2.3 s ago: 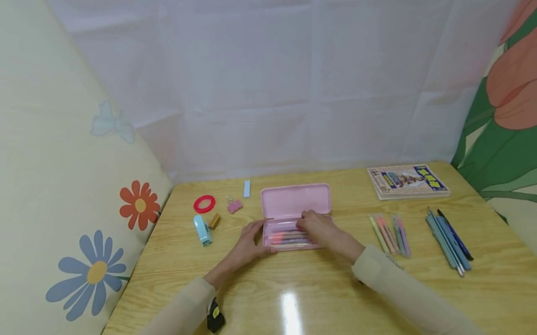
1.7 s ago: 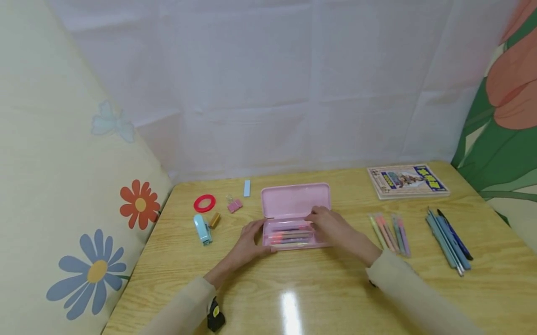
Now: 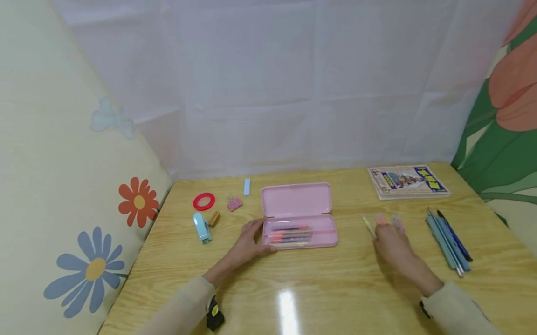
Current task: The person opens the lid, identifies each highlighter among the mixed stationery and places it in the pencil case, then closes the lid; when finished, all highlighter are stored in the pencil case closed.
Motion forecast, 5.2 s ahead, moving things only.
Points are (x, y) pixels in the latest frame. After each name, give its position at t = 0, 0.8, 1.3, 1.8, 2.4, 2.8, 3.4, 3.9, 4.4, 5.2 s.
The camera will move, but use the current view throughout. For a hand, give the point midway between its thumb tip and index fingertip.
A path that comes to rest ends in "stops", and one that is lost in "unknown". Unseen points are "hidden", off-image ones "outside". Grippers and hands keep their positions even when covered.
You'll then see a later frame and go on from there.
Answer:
yellow highlighter: (372, 231) (331, 218) (293, 222) stops
coral pink highlighter: (383, 221) (383, 221) (383, 221) (383, 221) (383, 221) (383, 221) (383, 221) (383, 221) (382, 225) (376, 230)
right hand: (359, 239) (320, 221) (286, 222) (285, 224) (284, 224) (286, 226) (325, 214) (365, 226) (365, 237) (364, 236)

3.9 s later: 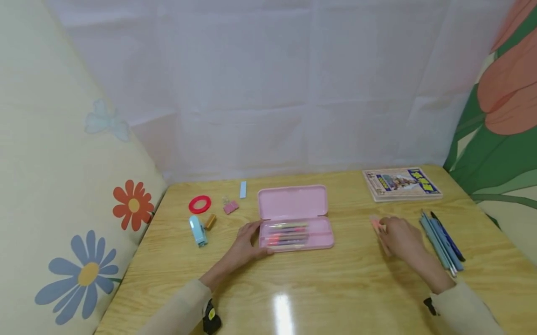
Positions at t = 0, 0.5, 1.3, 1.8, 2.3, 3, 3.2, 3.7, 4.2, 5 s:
coral pink highlighter: (380, 226) (378, 225) (372, 231) (344, 213) (292, 225) (291, 224) (290, 223) (290, 226) stops
right hand: (360, 228) (361, 238) (360, 237) (331, 217) (287, 224) (280, 224) (280, 224) (281, 225) (282, 226) (361, 212)

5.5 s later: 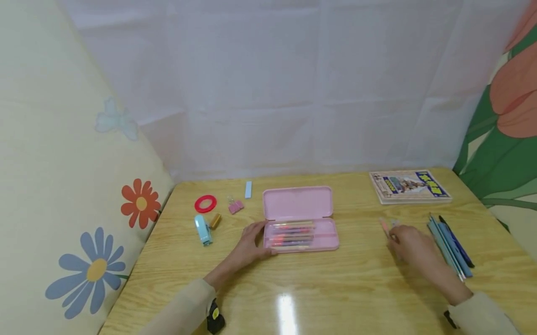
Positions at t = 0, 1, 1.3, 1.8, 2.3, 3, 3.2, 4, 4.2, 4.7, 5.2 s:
orange highlighter: (389, 236) (368, 223) (342, 221) (293, 235) (291, 241) stops
right hand: (370, 241) (356, 231) (331, 227) (285, 240) (278, 242) (302, 227) (325, 224) (381, 242) (380, 241) (381, 243) (383, 237)

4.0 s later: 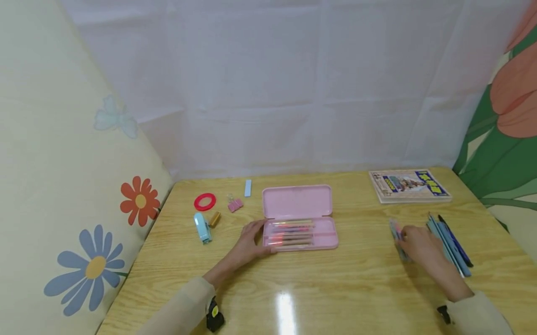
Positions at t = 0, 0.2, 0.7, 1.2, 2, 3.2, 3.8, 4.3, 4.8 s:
pink and purple highlighter bunch: (400, 234) (400, 233) (400, 237) (398, 233) (296, 227) stops
pale green highlighter: (398, 239) (398, 239) (398, 243) (397, 241) (398, 241) (398, 241) (391, 234) (385, 229) (399, 231)
right hand: (380, 241) (380, 241) (380, 242) (382, 236) (289, 226) (279, 227) (331, 219) (363, 233) (377, 232)

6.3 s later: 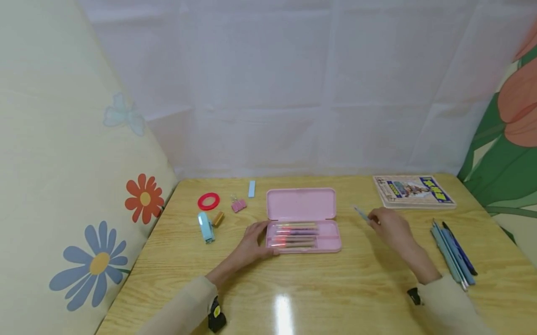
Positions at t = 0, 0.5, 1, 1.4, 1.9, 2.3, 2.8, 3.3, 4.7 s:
pale green highlighter: (366, 218) (330, 220) (296, 224) stops
right hand: (350, 221) (313, 220) (285, 225) (281, 225) (279, 223) (286, 222) (288, 221) (303, 204) unknown

